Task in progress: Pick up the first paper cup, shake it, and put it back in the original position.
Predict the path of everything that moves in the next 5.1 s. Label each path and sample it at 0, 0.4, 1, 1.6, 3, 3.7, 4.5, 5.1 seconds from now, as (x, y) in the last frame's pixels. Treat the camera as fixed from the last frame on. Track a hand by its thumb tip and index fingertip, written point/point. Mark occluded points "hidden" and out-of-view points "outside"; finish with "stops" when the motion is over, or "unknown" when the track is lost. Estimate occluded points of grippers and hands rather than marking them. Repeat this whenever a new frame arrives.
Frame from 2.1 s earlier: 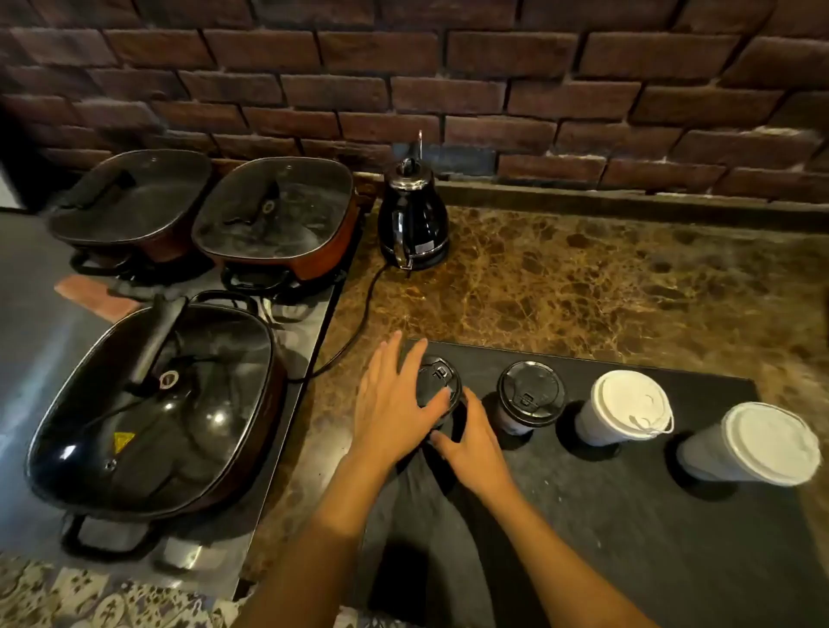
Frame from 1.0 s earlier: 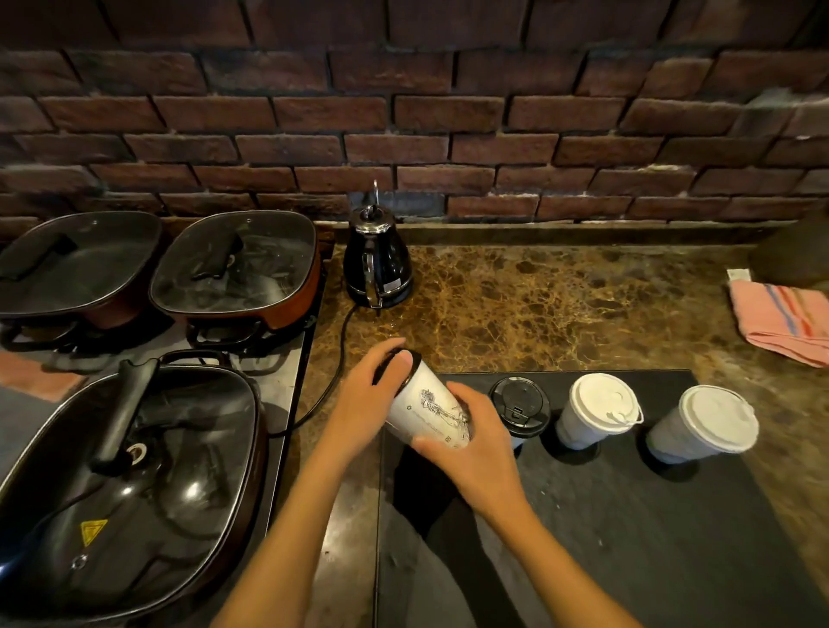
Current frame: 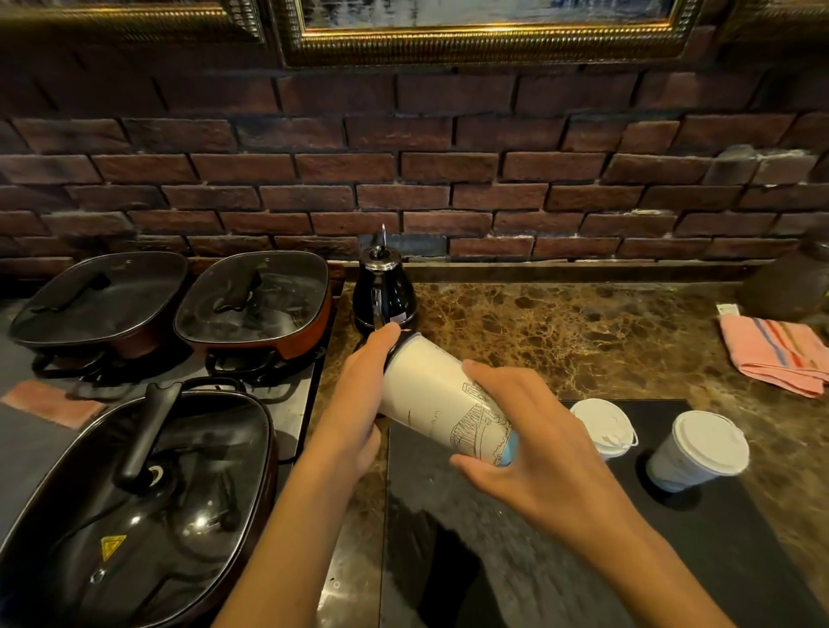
paper cup with black lid: (443, 400) (456, 397) (457, 397) (463, 394) (473, 366) (471, 356) (452, 366) (487, 355)
left hand: (395, 321)/(423, 332) (396, 312)/(436, 317) (400, 317)/(438, 317) (401, 311)/(436, 311) (407, 284)/(448, 281) (391, 269)/(423, 288) (387, 275)/(417, 299) (398, 317)/(447, 313)
right hand: (455, 462)/(464, 362) (465, 427)/(458, 375) (458, 449)/(470, 355) (473, 460)/(478, 352) (468, 418)/(484, 330) (488, 418)/(493, 321) (486, 387)/(460, 350) (526, 329)/(535, 268)

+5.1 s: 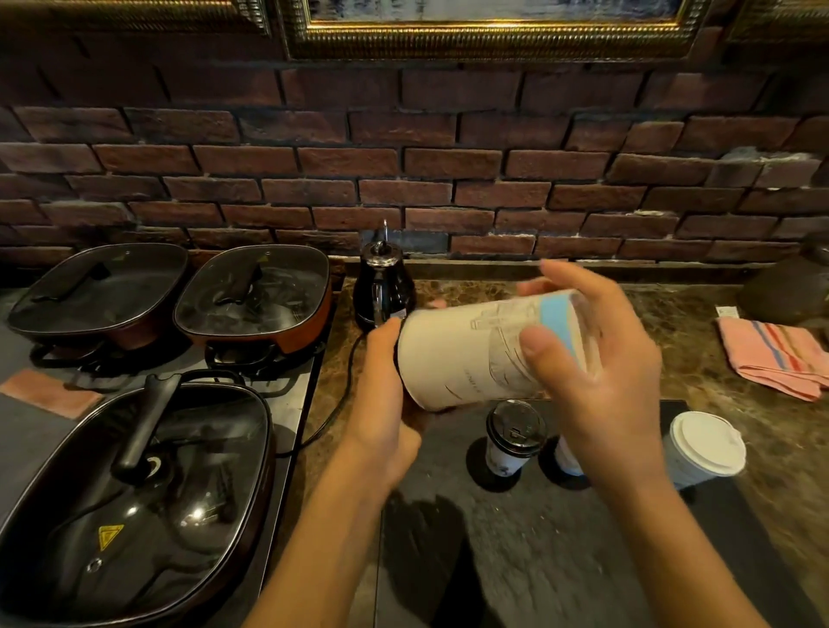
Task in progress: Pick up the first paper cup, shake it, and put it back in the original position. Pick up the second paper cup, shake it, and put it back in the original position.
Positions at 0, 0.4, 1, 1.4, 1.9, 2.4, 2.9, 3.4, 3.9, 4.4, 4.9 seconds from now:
paper cup with black lid: (490, 351) (493, 346) (488, 346) (496, 352) (501, 361) (470, 356) (442, 399) (440, 416) (437, 438) stops
left hand: (401, 312)/(449, 308) (414, 329)/(481, 331) (413, 328)/(473, 334) (427, 325)/(499, 347) (438, 326)/(501, 352) (470, 366)/(426, 319) (411, 372)/(426, 343) (409, 410)/(421, 395) (411, 429)/(420, 416) (403, 437)/(409, 426) (393, 432)/(384, 416)
right hand: (531, 324)/(540, 264) (545, 263)/(536, 247) (539, 292)/(530, 256) (541, 309)/(533, 261) (544, 314)/(540, 276) (511, 345)/(523, 297) (474, 390)/(471, 337) (466, 397)/(448, 386) (464, 424)/(448, 418) (453, 425)/(436, 428) (472, 451)/(465, 447)

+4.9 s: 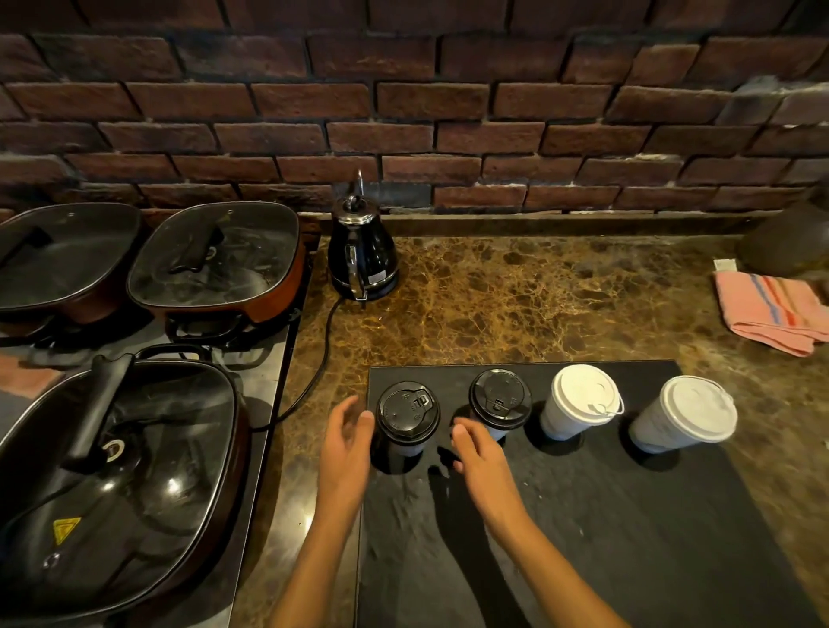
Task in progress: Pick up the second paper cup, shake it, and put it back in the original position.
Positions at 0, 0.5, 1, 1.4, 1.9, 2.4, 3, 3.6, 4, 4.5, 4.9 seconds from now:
paper cup with black lid: (497, 405) (497, 405) (505, 408) (528, 424) (586, 406) (620, 419) (663, 417) (608, 394) (633, 383) (632, 387) (610, 370)
left hand: (367, 410)/(358, 392) (544, 404)/(529, 357) (531, 420)/(523, 369) (541, 413)/(532, 360) (602, 346)/(588, 327) (646, 373)/(638, 338) (669, 330)/(680, 328) (532, 304)/(580, 317) (559, 284)/(586, 271) (574, 291)/(599, 300) (565, 275)/(580, 282)
right hand: (453, 426)/(447, 420) (502, 453)/(530, 418) (492, 418)/(492, 391) (515, 463)/(523, 405) (622, 374)/(583, 380) (642, 388)/(610, 393) (682, 390)/(667, 381) (658, 455)/(645, 356) (684, 428)/(657, 339) (680, 457)/(646, 344) (648, 444)/(651, 323)

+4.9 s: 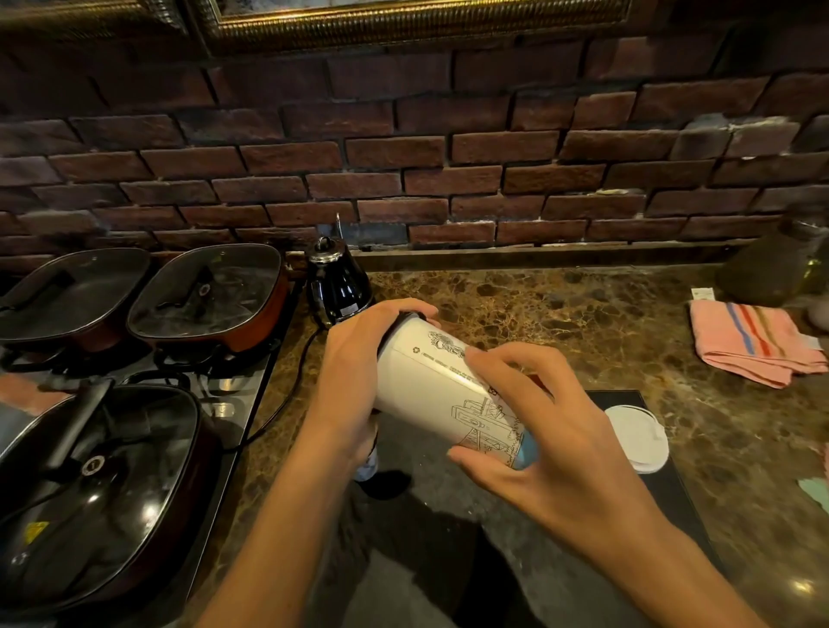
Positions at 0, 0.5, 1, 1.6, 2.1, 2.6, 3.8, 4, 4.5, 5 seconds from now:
paper cup with black lid: (452, 392) (458, 393) (480, 381) (482, 366) (471, 372) (465, 365) (451, 379) (428, 390) (430, 426) (431, 441)
left hand: (399, 309)/(432, 315) (391, 301)/(431, 306) (392, 290)/(434, 265) (454, 343)/(447, 294) (459, 342)/(440, 294) (451, 341)/(432, 293) (442, 359)/(419, 305) (439, 374)/(406, 320) (454, 442)/(432, 381) (454, 465)/(422, 405)
right hand: (456, 457)/(467, 351) (463, 461)/(474, 341) (518, 373)/(487, 366) (466, 418)/(499, 326) (474, 395)/(490, 338) (510, 368)/(461, 363) (497, 378)/(454, 386) (474, 393)/(455, 381) (457, 408)/(430, 408) (440, 431)/(434, 416)

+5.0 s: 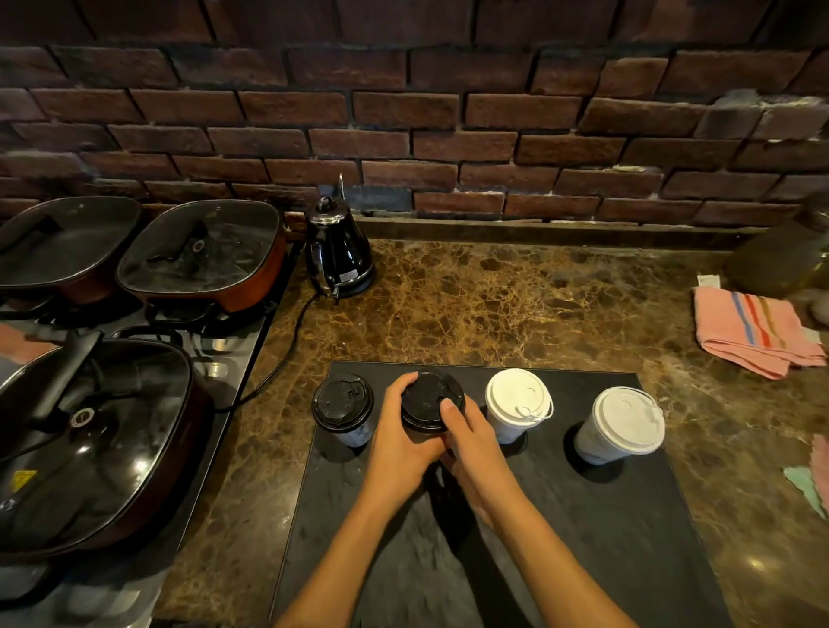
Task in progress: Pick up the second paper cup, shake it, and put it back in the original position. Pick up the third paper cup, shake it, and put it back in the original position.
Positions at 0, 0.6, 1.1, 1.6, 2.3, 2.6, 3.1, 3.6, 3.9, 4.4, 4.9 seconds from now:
paper cup with white lid: (514, 405) (514, 405) (514, 405) (514, 405) (514, 405) (514, 405) (527, 410) (561, 377) (586, 378) (622, 411) (611, 412)
left hand: (450, 436)/(422, 375) (416, 414)/(413, 394) (418, 417)/(414, 398) (411, 424)/(407, 418) (525, 430)/(504, 377) (547, 429)/(544, 361) (543, 430)/(545, 376) (571, 349)/(556, 312) (539, 304)/(546, 293) (643, 346)/(626, 318) (617, 361)/(603, 319)
right hand: (438, 402)/(432, 387) (447, 409)/(434, 396) (448, 414)/(437, 401) (449, 415)/(444, 405) (526, 473)/(545, 435) (505, 443)/(526, 395) (500, 424)/(511, 391) (583, 407)/(568, 364) (657, 387)/(604, 351) (683, 393)/(635, 390) (668, 384)/(630, 388)

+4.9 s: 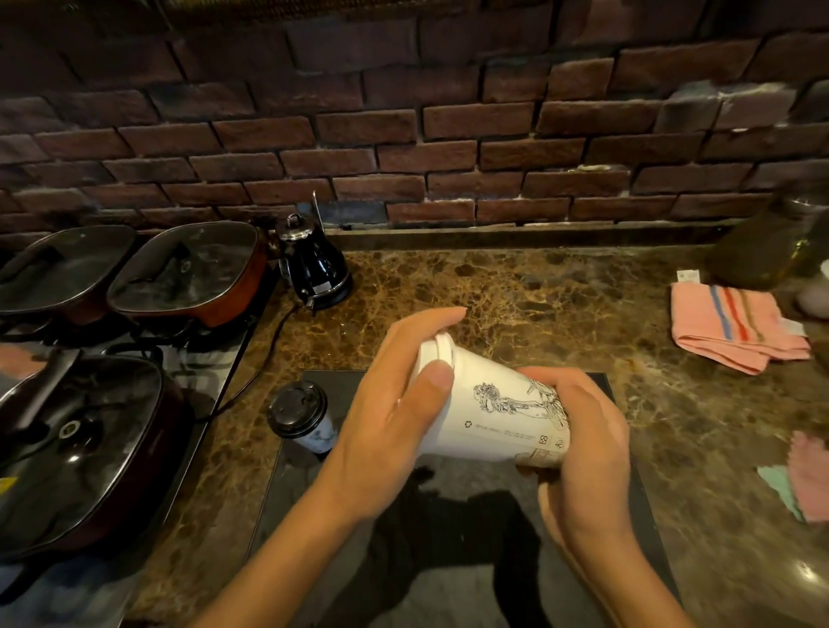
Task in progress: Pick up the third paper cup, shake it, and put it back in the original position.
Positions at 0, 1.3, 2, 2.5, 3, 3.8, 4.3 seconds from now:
paper cup with white lid: (490, 408) (455, 400) (470, 383) (489, 365) (506, 375) (495, 368) (503, 382)
left hand: (450, 356)/(466, 317) (387, 292)/(433, 294) (439, 322)/(450, 266) (461, 316)/(469, 252) (478, 313)/(492, 264) (494, 319)/(500, 265) (494, 316)/(505, 267)
right hand: (555, 380)/(516, 385) (437, 491)/(475, 341) (459, 478)/(489, 335) (474, 444)/(519, 322) (538, 422)/(518, 328) (481, 465)/(522, 314) (527, 440)/(494, 347)

